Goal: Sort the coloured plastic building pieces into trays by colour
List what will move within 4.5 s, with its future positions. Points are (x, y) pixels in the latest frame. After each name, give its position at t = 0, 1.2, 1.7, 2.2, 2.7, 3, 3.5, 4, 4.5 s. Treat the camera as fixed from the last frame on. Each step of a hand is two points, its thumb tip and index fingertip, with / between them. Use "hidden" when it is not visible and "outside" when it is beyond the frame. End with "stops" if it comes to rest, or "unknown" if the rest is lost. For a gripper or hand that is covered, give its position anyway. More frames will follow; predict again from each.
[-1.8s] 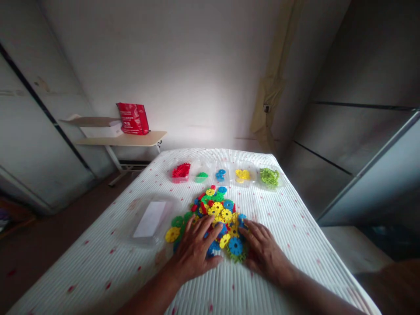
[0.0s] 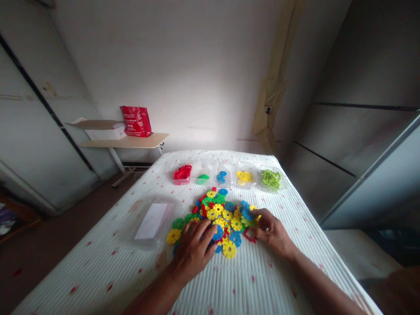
light green gear piece: hidden (235, 206) (247, 202) (274, 174) hidden hidden hidden hidden hidden
red square frame piece: (250, 235) (250, 235) (250, 235) (250, 235) (250, 235) (250, 235) (252, 233) (243, 232) (233, 219)
left hand: (215, 242)/(219, 228) (206, 221)/(209, 214) (206, 220)/(209, 213) (206, 221)/(208, 213) (206, 220)/(208, 212) (206, 220)/(209, 214) (206, 220)/(209, 213) (218, 244)/(223, 223) (206, 222)/(213, 210)
right hand: (253, 227)/(252, 216) (242, 215)/(239, 201) (253, 208)/(252, 198) (276, 177)/(276, 172) (266, 193)/(265, 194) (250, 229)/(247, 233) (253, 228)/(253, 226) (246, 240)/(237, 222) (236, 228)/(230, 214)

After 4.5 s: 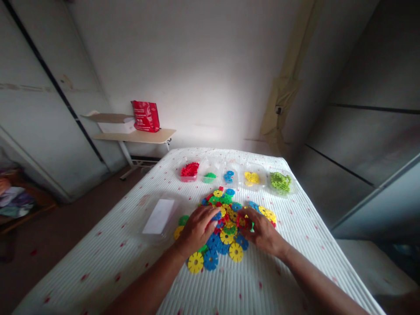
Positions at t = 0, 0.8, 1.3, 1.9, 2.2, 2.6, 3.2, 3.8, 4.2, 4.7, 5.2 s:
red square frame piece: (241, 221) (232, 214) (224, 220) (240, 211) (240, 213) (238, 215) (229, 219) (226, 217) hidden hidden hidden
red gear piece: hidden hidden hidden hidden (209, 224) (212, 214) (219, 214) (218, 215) (219, 216) (218, 215) (215, 212)
left hand: (214, 222)/(221, 211) (208, 213)/(201, 194) (214, 223)/(208, 197) (216, 236)/(215, 219) (211, 226)/(218, 211) (210, 222)/(212, 205) (215, 226)/(213, 201) (213, 221)/(211, 200) (212, 219)/(214, 207) (211, 219)/(213, 207) (211, 216)/(209, 205)
right hand: (244, 230)/(238, 215) (231, 224)/(227, 211) (226, 229)/(217, 211) (242, 217)/(236, 206) (242, 220)/(237, 208) (239, 224)/(235, 209) (229, 227)/(223, 210) (230, 224)/(223, 208) (228, 225)/(219, 209) (224, 225)/(218, 209) (230, 219)/(226, 207)

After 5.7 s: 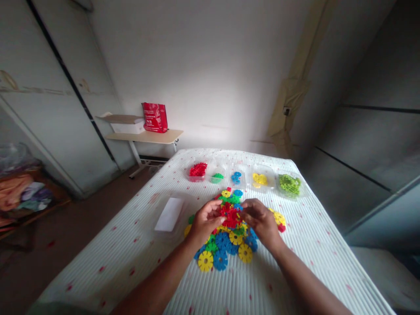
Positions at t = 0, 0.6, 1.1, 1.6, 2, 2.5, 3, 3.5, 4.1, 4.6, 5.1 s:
red gear piece: (228, 214) (233, 222) (288, 184) (276, 182) (233, 173) (199, 167) hidden hidden hidden hidden hidden
left hand: (223, 218)/(220, 203) (227, 223)/(225, 206) (220, 215)/(217, 208) (218, 212)/(216, 208) (209, 211)/(215, 208) (206, 215)/(214, 210) (219, 217)/(223, 206) (219, 222)/(227, 215) (226, 234)/(235, 218) stops
right hand: (243, 213)/(244, 210) (233, 222)/(232, 217) (288, 182)/(289, 185) (279, 180)/(280, 183) (234, 171)/(237, 171) (209, 167)/(213, 165) (244, 202)/(239, 201) (230, 213)/(229, 216) (280, 212)/(275, 206) (284, 210)/(282, 207) (278, 213)/(274, 205)

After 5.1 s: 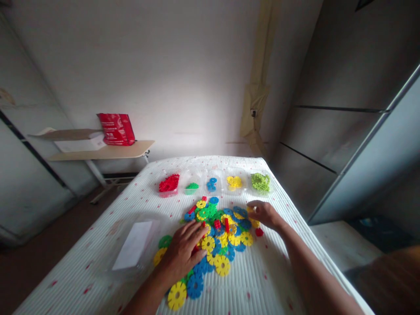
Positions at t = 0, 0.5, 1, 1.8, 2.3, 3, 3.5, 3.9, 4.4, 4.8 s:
yellow flower disc: (254, 221) (255, 220) (256, 215) (236, 184) hidden hidden hidden hidden hidden hidden
small red connector piece: (204, 199) (204, 199) (204, 199) (204, 199) (204, 199) (206, 198) (209, 201) (218, 221) (216, 217) (174, 180)
left hand: (201, 249)/(208, 228) (202, 249)/(208, 228) (200, 249)/(208, 229) (194, 234)/(202, 221) (193, 209)/(197, 206) (201, 200)/(208, 198) (207, 202)/(212, 201) (214, 222)/(221, 223) (214, 220)/(218, 219) (179, 181)/(179, 184)
right hand: (252, 214)/(248, 207) (255, 225)/(253, 220) (258, 219)/(259, 216) (252, 206)/(250, 210) (251, 209)/(249, 211) stops

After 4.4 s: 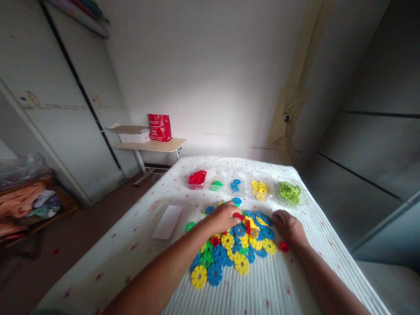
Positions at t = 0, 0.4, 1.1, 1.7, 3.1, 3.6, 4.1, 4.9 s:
small red connector piece: (238, 216) (203, 174) hidden hidden hidden hidden hidden hidden
small red block: (283, 247) (283, 247) (283, 247) (284, 246) (267, 242) stops
blue flower disc: hidden hidden (265, 218) (265, 218) (260, 211) (251, 206) (247, 209) (247, 202)
left hand: (237, 218)/(241, 218) (207, 175)/(206, 179) (201, 176)/(205, 175) (206, 289)/(219, 246) (218, 237)/(219, 226) stops
right hand: (275, 216)/(272, 218) (274, 217)/(272, 218) (275, 217)/(272, 219) (288, 253)/(281, 244) (259, 213)/(262, 210) (251, 208)/(253, 205) (249, 208)/(252, 206) (247, 202)/(250, 198)

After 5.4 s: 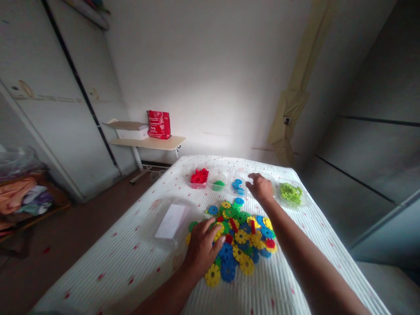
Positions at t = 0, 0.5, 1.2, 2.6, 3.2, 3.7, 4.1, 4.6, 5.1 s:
green flower disc: hidden (234, 211) (234, 211) (229, 203) (229, 205) (228, 206) (226, 202) hidden hidden
left hand: (221, 237)/(221, 228) (221, 237)/(222, 228) (230, 216)/(232, 213) (226, 204)/(225, 201) (224, 211)/(224, 206) (226, 215)/(226, 207) (223, 208)/(226, 201) (232, 217)/(237, 211) (235, 218)/(236, 215)
right hand: (249, 182)/(249, 177) (280, 213)/(276, 216) (281, 220)/(277, 221) stops

